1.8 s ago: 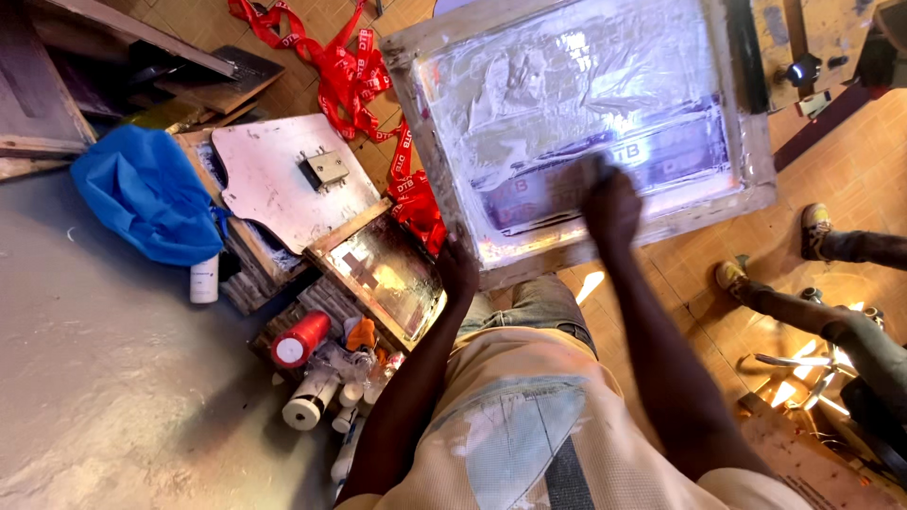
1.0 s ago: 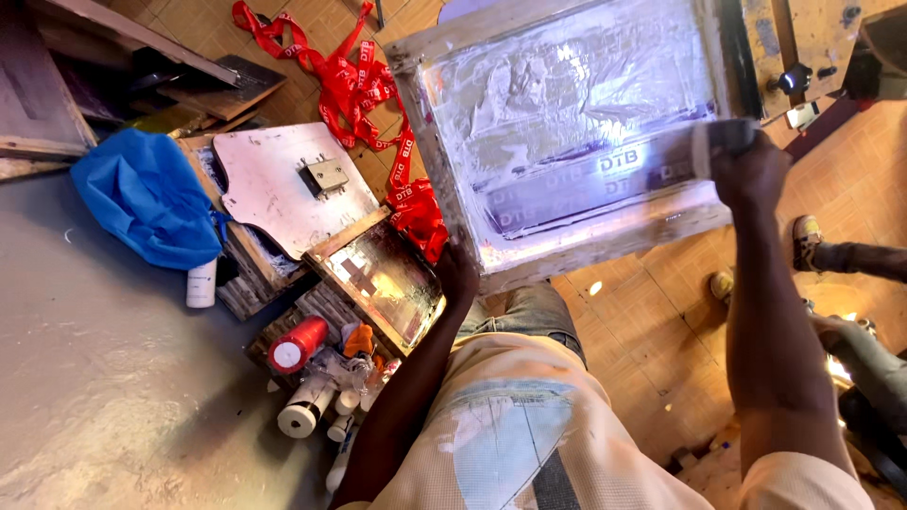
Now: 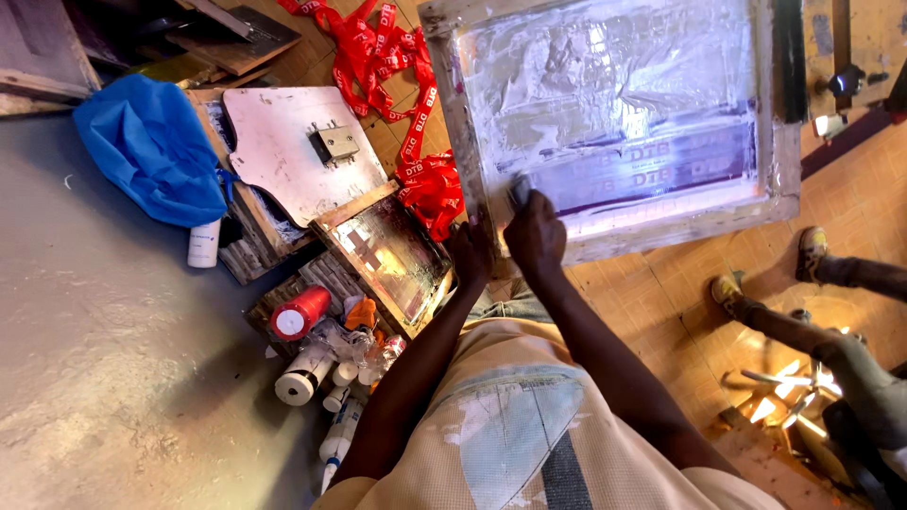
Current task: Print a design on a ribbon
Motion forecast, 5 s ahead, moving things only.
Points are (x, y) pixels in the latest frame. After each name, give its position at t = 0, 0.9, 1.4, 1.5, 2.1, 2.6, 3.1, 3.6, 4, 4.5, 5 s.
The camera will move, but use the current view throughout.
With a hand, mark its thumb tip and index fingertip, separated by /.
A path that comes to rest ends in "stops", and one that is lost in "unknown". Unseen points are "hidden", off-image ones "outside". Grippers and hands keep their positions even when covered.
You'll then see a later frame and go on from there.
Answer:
wooden screen printing frame: (612, 113) (601, 107) (608, 112) (612, 111) (694, 56) (781, 26) (770, 8) (751, 23) stops
small black squeegee: (513, 197) (785, 87) (804, 74) (834, 74) outside outside outside hidden hidden hidden hidden
red satin ribbon: hidden hidden hidden hidden hidden hidden (665, 219) (705, 202) (685, 198) (777, 208) (654, 215)
left hand: (474, 219)/(478, 237) (472, 219)/(477, 228) (474, 251)/(475, 249) (472, 235)/(478, 254) (509, 218)/(513, 263) (524, 232)/(530, 245) (512, 225)/(521, 224) (515, 223)/(516, 220) (514, 223)/(511, 222) (554, 221)/(548, 214) (374, 232)/(374, 230)
right hand: (523, 220)/(529, 203) (768, 86)/(790, 77) (766, 77)/(817, 48) (748, 115)/(781, 98) (700, 249)/(699, 255) (803, 214)/(822, 220) (863, 212)/(866, 201) (801, 168)/(787, 195) (808, 155)/(813, 159) (890, 200)/(888, 190) (786, 180)/(800, 165)

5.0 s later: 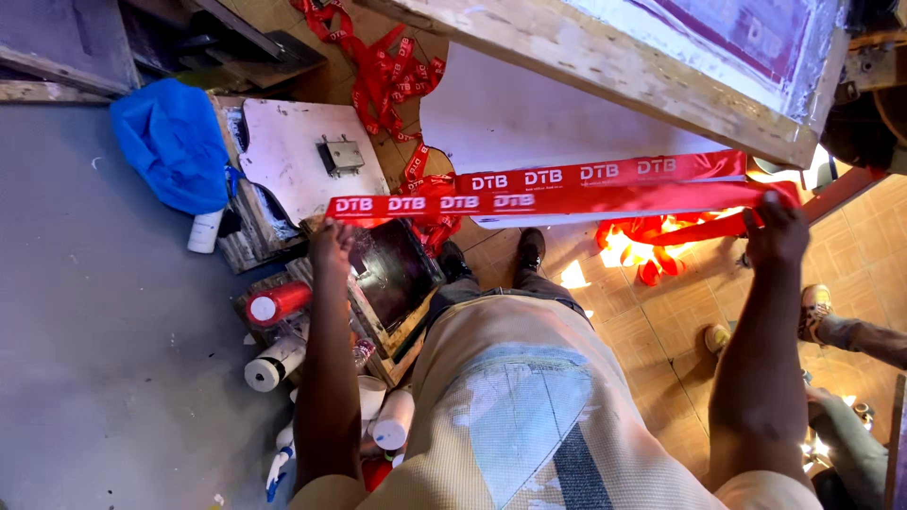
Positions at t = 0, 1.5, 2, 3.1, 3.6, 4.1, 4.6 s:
red satin ribbon: (553, 201) (520, 204) (521, 196) (513, 201) stops
left hand: (339, 220)/(340, 218) (287, 236)/(294, 238) (286, 228)/(294, 230) (288, 228)/(296, 232) stops
right hand: (743, 208)/(757, 194) (730, 183)/(739, 193) (729, 182)/(737, 184) stops

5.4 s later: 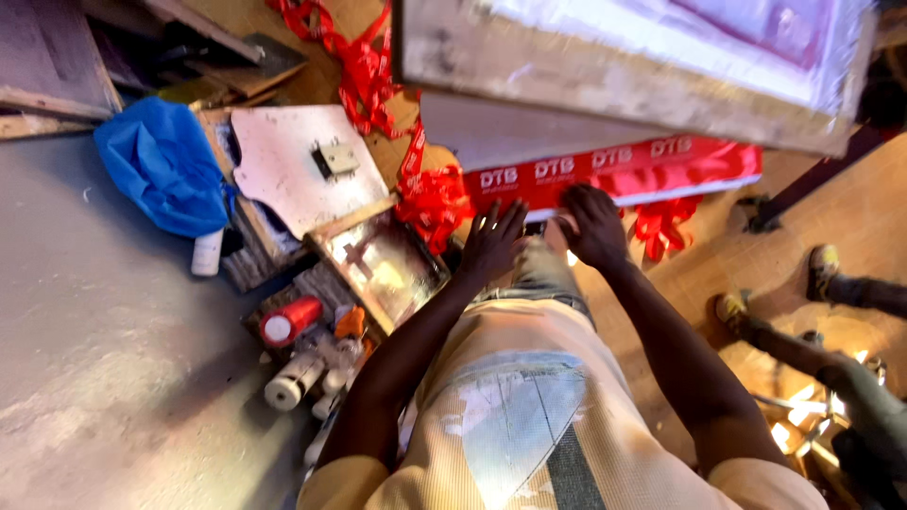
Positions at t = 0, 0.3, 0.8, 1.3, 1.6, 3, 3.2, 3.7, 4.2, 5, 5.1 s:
red satin ribbon: (602, 160) (602, 160) (571, 189) (588, 162) (582, 164) (499, 190) (497, 188) stops
left hand: (528, 238)/(527, 206) (504, 225)/(498, 207) (453, 187)/(455, 193) (465, 175)/(454, 185) (466, 195)/(463, 193) (270, 238)/(274, 234) stops
right hand: (555, 215)/(563, 191) (711, 173)/(720, 169) (787, 110)/(803, 96) (768, 146)/(805, 117) (753, 169)/(774, 161) (752, 165)/(759, 158) (749, 179)/(756, 164) (753, 161)/(762, 164) (765, 152)/(760, 144) (779, 156)/(775, 143) (779, 156)/(776, 143)

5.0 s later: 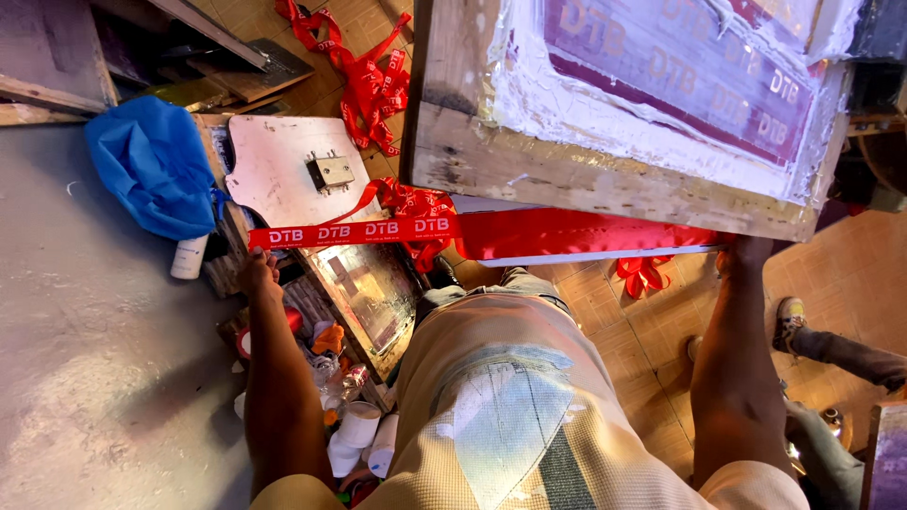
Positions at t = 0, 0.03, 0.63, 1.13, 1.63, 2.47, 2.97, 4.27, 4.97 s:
wooden screen printing frame: (631, 71) (631, 71) (631, 71) (631, 71) (631, 71) outside (614, 123) (575, 170) (576, 177)
small black squeegee: (872, 31) (872, 31) (872, 31) (872, 31) (872, 31) (872, 31) (872, 31) (673, 228) (692, 227)
red satin ribbon: (493, 224) (494, 223) (520, 225) (643, 236) (643, 236) (643, 236) hidden hidden hidden
left hand: (257, 247)/(262, 248) (257, 247)/(262, 248) (292, 233)/(279, 247) (514, 249)/(516, 221) (485, 250)/(471, 228) (505, 251)/(500, 271) (394, 261)/(434, 245) (438, 264)/(442, 281) (440, 265)/(447, 273)
right hand: (769, 215)/(765, 202) (769, 215)/(766, 202) (782, 206)/(796, 191) (534, 255)/(534, 242) (629, 231)/(639, 224) (699, 213)/(705, 210) (682, 350)/(676, 333) (682, 233)/(695, 231) (697, 231)/(715, 234)

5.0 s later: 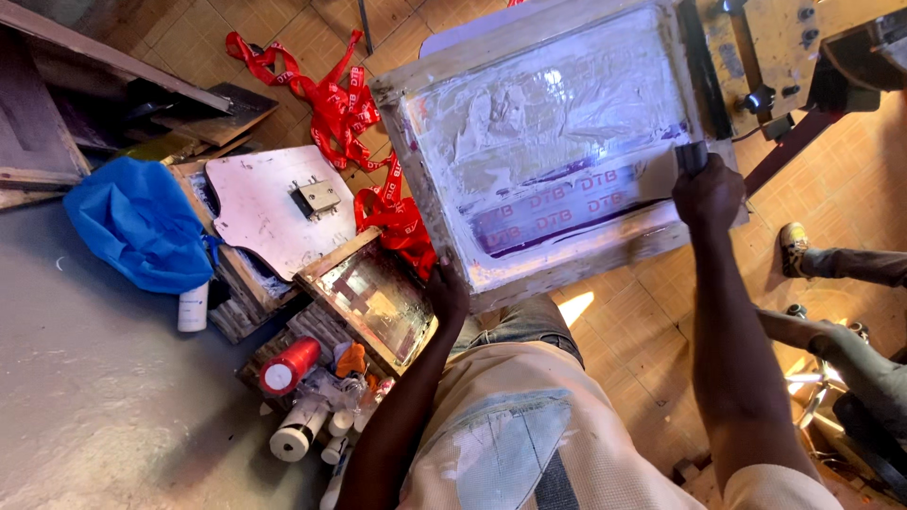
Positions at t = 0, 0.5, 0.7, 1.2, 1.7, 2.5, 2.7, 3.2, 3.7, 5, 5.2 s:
wooden screen printing frame: (556, 146) (559, 146) (554, 149) (552, 145) (554, 149) (548, 146) (551, 150) (565, 143) (589, 133) (668, 80) (668, 80)
small black squeegee: (677, 167) (470, 234) (469, 234) (705, 157) (602, 188) (500, 220) (633, 160) (687, 95) (746, 76) hidden hidden
left hand: (443, 258)/(452, 266) (447, 255)/(452, 266) (432, 254)/(446, 268) (445, 255)/(452, 264) (445, 256)/(452, 270) (446, 256)/(451, 274) (445, 257)/(451, 273) (447, 264)/(445, 262) (455, 278)/(463, 303) (499, 264)/(497, 282) (503, 261)/(499, 267)
right hand: (683, 170)/(700, 169) (472, 248)/(481, 241) (487, 235)/(494, 230) (702, 162)/(723, 158) (616, 194)/(622, 191) (518, 226)/(528, 216) (629, 165)/(646, 157) (681, 99)/(699, 82) (634, 265)/(642, 261) (775, 218)/(776, 222) (732, 209)/(734, 216)

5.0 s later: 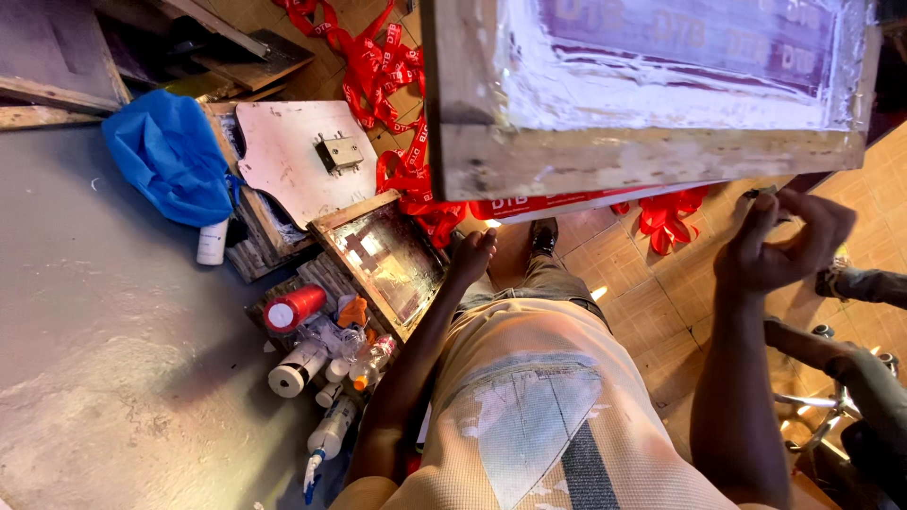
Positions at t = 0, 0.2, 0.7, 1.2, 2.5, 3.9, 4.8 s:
red satin ribbon: (588, 198) (588, 198) (633, 183) (644, 177) (565, 194) (536, 200) (536, 198)
left hand: (495, 230)/(492, 249) (500, 228)/(496, 234) (472, 218)/(475, 222) (483, 224)/(480, 221) (331, 244)/(336, 243) (305, 258)/(305, 254) (307, 252)/(309, 252)
right hand: (773, 194)/(774, 199) (740, 191)/(741, 198) (746, 161)/(726, 176) (778, 143)/(783, 159) (781, 147)/(793, 148) (750, 153)/(762, 162) (750, 149)/(759, 158)

